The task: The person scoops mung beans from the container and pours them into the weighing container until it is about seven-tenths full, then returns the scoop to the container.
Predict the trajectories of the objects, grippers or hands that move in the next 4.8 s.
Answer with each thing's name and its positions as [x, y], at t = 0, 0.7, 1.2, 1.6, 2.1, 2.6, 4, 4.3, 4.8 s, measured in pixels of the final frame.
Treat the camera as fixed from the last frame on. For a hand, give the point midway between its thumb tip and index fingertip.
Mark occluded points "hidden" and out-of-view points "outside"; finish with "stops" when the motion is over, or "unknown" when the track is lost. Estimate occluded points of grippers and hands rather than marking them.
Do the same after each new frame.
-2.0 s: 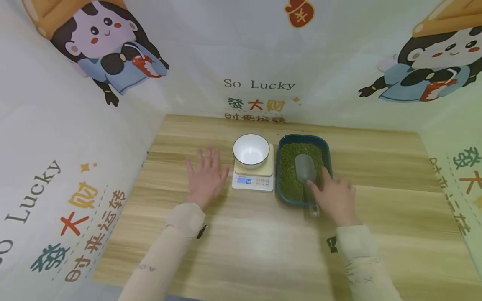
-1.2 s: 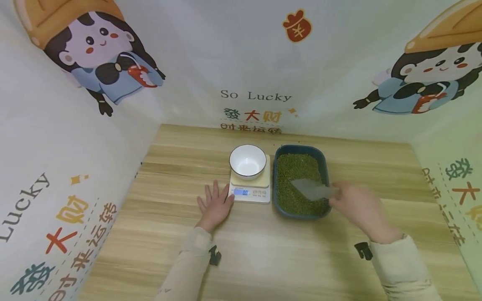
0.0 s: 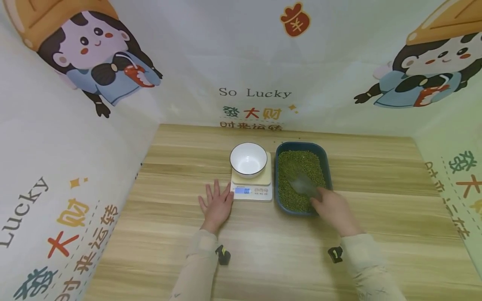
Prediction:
translucent plastic scoop: [304, 186] [294, 174] [294, 173] [295, 173] [296, 168] [295, 165] [310, 158] [314, 157] [313, 164]
right hand: [304, 189] [292, 182] [293, 182] [294, 181] [296, 180] [297, 180] [305, 178] [309, 177] [312, 188]

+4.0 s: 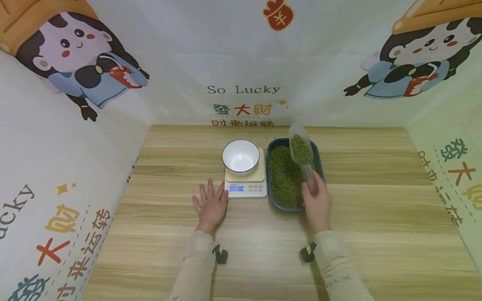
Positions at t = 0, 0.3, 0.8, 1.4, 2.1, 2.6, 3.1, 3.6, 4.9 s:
translucent plastic scoop: [302, 154] [305, 152] [304, 160] [297, 153] [275, 150] [262, 160] [258, 165] stops
right hand: [298, 174] [301, 172] [304, 184] [296, 176] [282, 167] [270, 172] [268, 174] stops

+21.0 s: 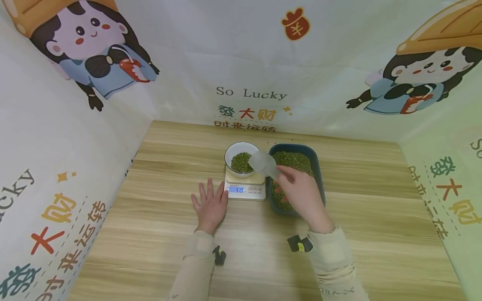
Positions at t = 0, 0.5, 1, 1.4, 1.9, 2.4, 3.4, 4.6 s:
translucent plastic scoop: [264, 164] [271, 163] [307, 182] [311, 202] [319, 201] [311, 197] [300, 183] [288, 173]
right hand: [269, 168] [279, 167] [315, 186] [325, 192] [322, 188] [316, 195] [298, 185] [286, 180]

